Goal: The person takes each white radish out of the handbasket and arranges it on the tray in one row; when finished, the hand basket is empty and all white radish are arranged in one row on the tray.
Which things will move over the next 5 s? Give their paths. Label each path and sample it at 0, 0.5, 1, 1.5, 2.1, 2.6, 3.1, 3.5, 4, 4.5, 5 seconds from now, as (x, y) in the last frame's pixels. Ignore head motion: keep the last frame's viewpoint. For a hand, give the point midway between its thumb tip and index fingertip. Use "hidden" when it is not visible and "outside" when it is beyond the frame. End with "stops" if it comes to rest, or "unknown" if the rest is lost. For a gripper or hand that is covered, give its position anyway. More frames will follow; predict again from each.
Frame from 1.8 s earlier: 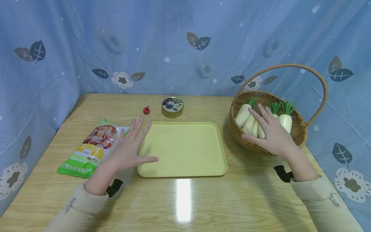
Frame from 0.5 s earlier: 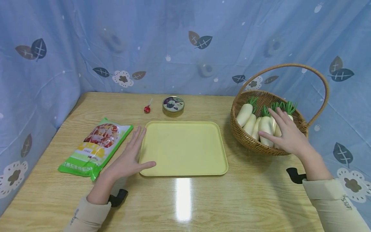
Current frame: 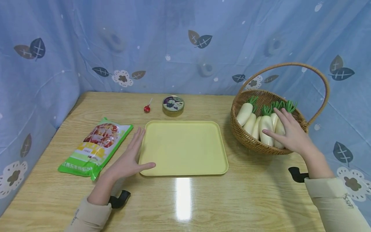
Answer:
white radish with green top: (281, 132) (281, 132) (281, 132) (281, 132) (281, 130) (281, 131) (279, 129) (281, 126) (284, 118) (282, 117) (275, 118)
right hand: (273, 119) (277, 119) (282, 117) (283, 116) (283, 118) (283, 121) (281, 119) (284, 115) (289, 107) (286, 105) (279, 106)

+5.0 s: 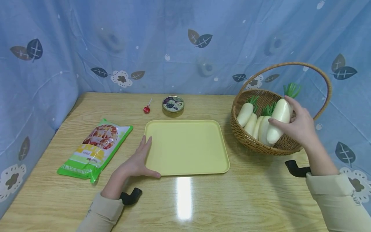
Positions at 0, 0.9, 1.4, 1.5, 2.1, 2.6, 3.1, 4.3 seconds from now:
white radish with green top: (278, 121) (259, 127) (248, 129) (246, 130) (232, 133) (220, 136) (210, 140) (186, 151)
right hand: (281, 106) (260, 113) (247, 115) (245, 116) (228, 120) (216, 124) (205, 129) (181, 141)

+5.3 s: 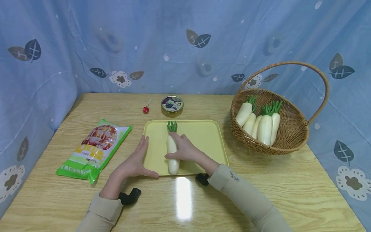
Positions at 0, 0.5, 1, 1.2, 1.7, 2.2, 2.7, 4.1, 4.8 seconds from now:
white radish with green top: (173, 153) (167, 153) (158, 153) (157, 153) (152, 152) stops
right hand: (167, 144) (160, 143) (150, 145) (149, 145) (145, 143) (145, 145) (150, 143) (169, 133) (179, 128)

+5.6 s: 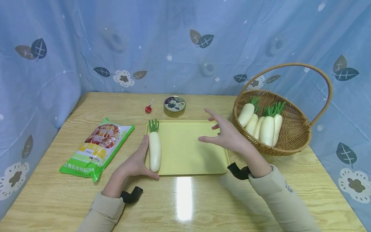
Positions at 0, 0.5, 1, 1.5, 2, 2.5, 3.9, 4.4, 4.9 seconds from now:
right hand: (203, 123) (219, 120) (234, 115) (249, 114) (256, 115) (261, 117) (269, 119) (270, 122) (268, 124)

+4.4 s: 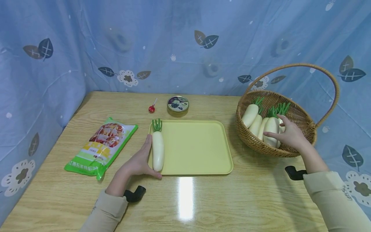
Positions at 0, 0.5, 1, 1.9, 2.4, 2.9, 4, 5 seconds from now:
white radish with green top: (271, 132) (271, 132) (271, 132) (274, 131) (277, 129) (278, 126) (271, 125) (254, 129)
right hand: (274, 123) (272, 125) (273, 125) (275, 123) (279, 119) (281, 116) (277, 112) (257, 118)

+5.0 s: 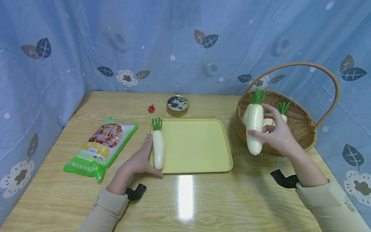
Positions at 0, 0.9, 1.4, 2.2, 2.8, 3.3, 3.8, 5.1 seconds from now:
white radish with green top: (255, 129) (226, 135) (210, 140) (190, 149) (181, 151) (176, 151) (172, 150) (171, 151)
right hand: (258, 117) (226, 124) (209, 130) (188, 140) (179, 143) (174, 142) (169, 141) (169, 141)

